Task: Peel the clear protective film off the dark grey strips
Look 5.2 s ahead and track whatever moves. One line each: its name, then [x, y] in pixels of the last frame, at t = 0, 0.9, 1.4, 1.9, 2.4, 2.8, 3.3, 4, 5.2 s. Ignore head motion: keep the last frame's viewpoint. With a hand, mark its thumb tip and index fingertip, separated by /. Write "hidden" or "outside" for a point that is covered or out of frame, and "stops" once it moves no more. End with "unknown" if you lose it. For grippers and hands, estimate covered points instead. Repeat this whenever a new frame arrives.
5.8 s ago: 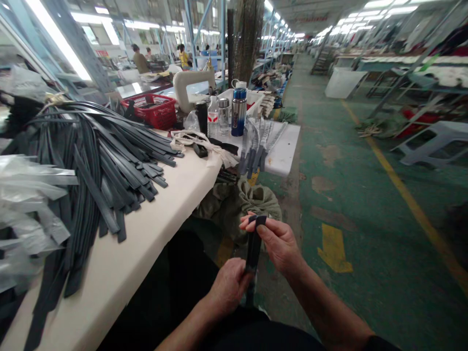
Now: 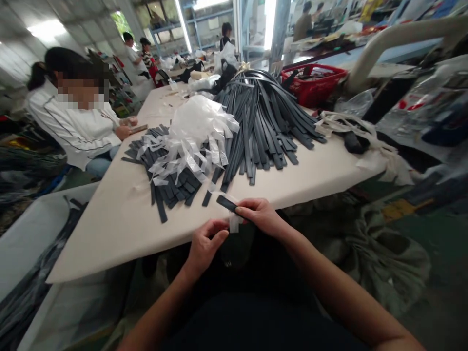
dark grey strip: [243, 212] [256, 215] [278, 240] [280, 235] [280, 239] [277, 242] [270, 238] [268, 239] [266, 243]
clear plastic film sleeve: [217, 190] [225, 201] [234, 197] [238, 197] [231, 201] [233, 198] [219, 189] [237, 202] [258, 232]
left hand: [227, 231]/[228, 227] [245, 224]/[246, 232] [252, 208]/[249, 212] [255, 208]/[252, 211] [251, 214]/[252, 218] [260, 226]/[267, 226] [262, 229]/[268, 228] [276, 242]/[275, 245] [319, 295]/[316, 287]
right hand: [234, 210]/[233, 213] [249, 213]/[246, 215] [273, 236]/[274, 242] [275, 232]/[274, 237] [285, 248]/[279, 228] [289, 253]/[282, 229] [297, 255]/[288, 234] [299, 267]/[291, 245] [327, 302]/[312, 275]

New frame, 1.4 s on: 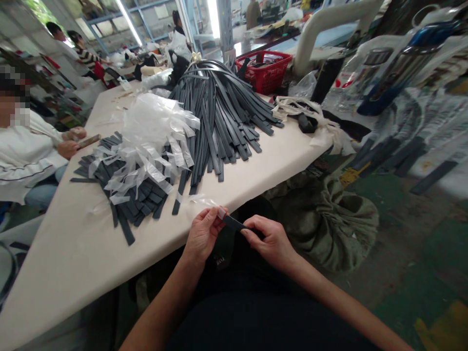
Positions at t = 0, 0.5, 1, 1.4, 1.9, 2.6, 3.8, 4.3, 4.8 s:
dark grey strip: [249, 232] [250, 227] [251, 231] [248, 235] [242, 232] [242, 232] [241, 236] [248, 234] [282, 247]
clear plastic film sleeve: [197, 200] [202, 199] [196, 204] [197, 202] [181, 195] [203, 205] [231, 229] [243, 232] [282, 247]
left hand: [217, 207]/[218, 212] [221, 206]/[220, 210] [219, 213]/[222, 217] [230, 223]/[236, 222] [232, 226]/[239, 223] [246, 235]/[248, 237] [289, 276]/[288, 267] [281, 267]/[278, 246] [219, 200]/[223, 192]
right hand: [243, 230]/[245, 235] [244, 225]/[245, 230] [256, 239]/[250, 220] [260, 242]/[252, 220] [268, 242]/[260, 222] [273, 252]/[264, 232] [300, 277]/[286, 255] unknown

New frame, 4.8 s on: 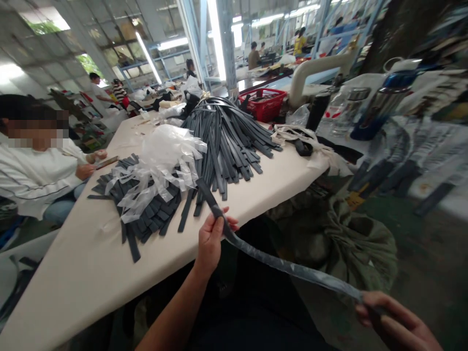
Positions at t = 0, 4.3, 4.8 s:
dark grey strip: hidden [249, 223] [274, 252]
left hand: [221, 216]/[226, 210] [250, 264]/[244, 266] [185, 188]/[181, 193]

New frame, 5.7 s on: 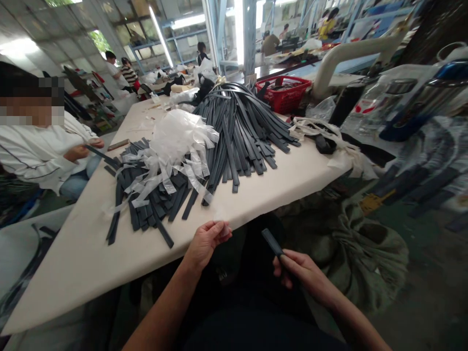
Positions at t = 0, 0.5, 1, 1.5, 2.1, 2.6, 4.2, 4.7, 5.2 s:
dark grey strip: [282, 261] [267, 253] [267, 255] [269, 263] [277, 274] [273, 273] [251, 255] [272, 255] [278, 291]
clear plastic film sleeve: [199, 188] [201, 197] [209, 200] [213, 208] [214, 217] [224, 220] [240, 243] [268, 252] [278, 291]
left hand: [223, 222]/[225, 224] [227, 213]/[227, 217] [240, 225]/[241, 227] [252, 245]/[256, 244] [272, 266]/[276, 265] [280, 279]/[283, 274] [293, 293]/[295, 285] [252, 241]/[253, 230] [228, 196]/[233, 191]
right hand: [279, 254]/[274, 267] [263, 255]/[261, 266] [263, 260]/[257, 255] [283, 275]/[272, 251] [297, 287]/[286, 263] [308, 293]/[297, 269] [303, 298]/[291, 281] unknown

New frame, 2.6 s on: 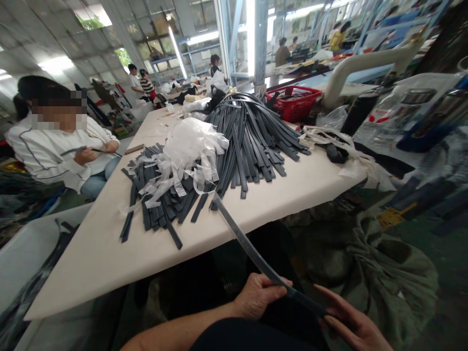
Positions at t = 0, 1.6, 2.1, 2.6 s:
dark grey strip: [282, 283] [259, 262] [280, 263] [286, 299]
clear plastic film sleeve: [233, 224] [248, 249] [277, 259] [286, 299]
left hand: [289, 289]/[292, 284] [303, 305]/[304, 297] [260, 247]/[262, 236] [237, 200]/[242, 196]
right hand: [320, 308]/[308, 281] [313, 312]/[301, 294] unknown

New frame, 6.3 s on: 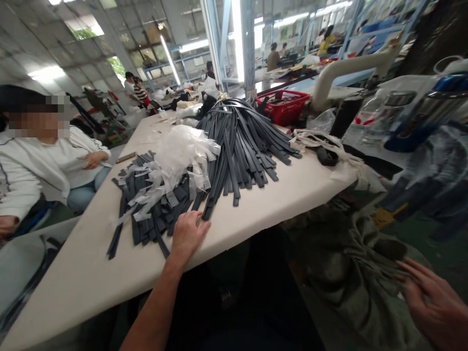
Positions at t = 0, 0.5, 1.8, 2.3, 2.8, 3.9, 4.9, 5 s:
dark grey strip: [216, 180] [215, 180] [262, 229] hidden hidden [245, 259] [253, 238] [255, 230]
clear plastic film sleeve: hidden hidden hidden [177, 180] [190, 195] [214, 219] [224, 217] [227, 216]
left hand: [207, 222]/[201, 214] [197, 211]/[199, 207] [268, 312]/[265, 310] [194, 195]/[190, 193] [207, 210]/[205, 213] [251, 294]/[249, 288] [98, 234]/[99, 236] [128, 220]/[130, 230]
right hand: [406, 278]/[402, 254] [354, 286]/[347, 272] [274, 294]/[263, 290] unknown

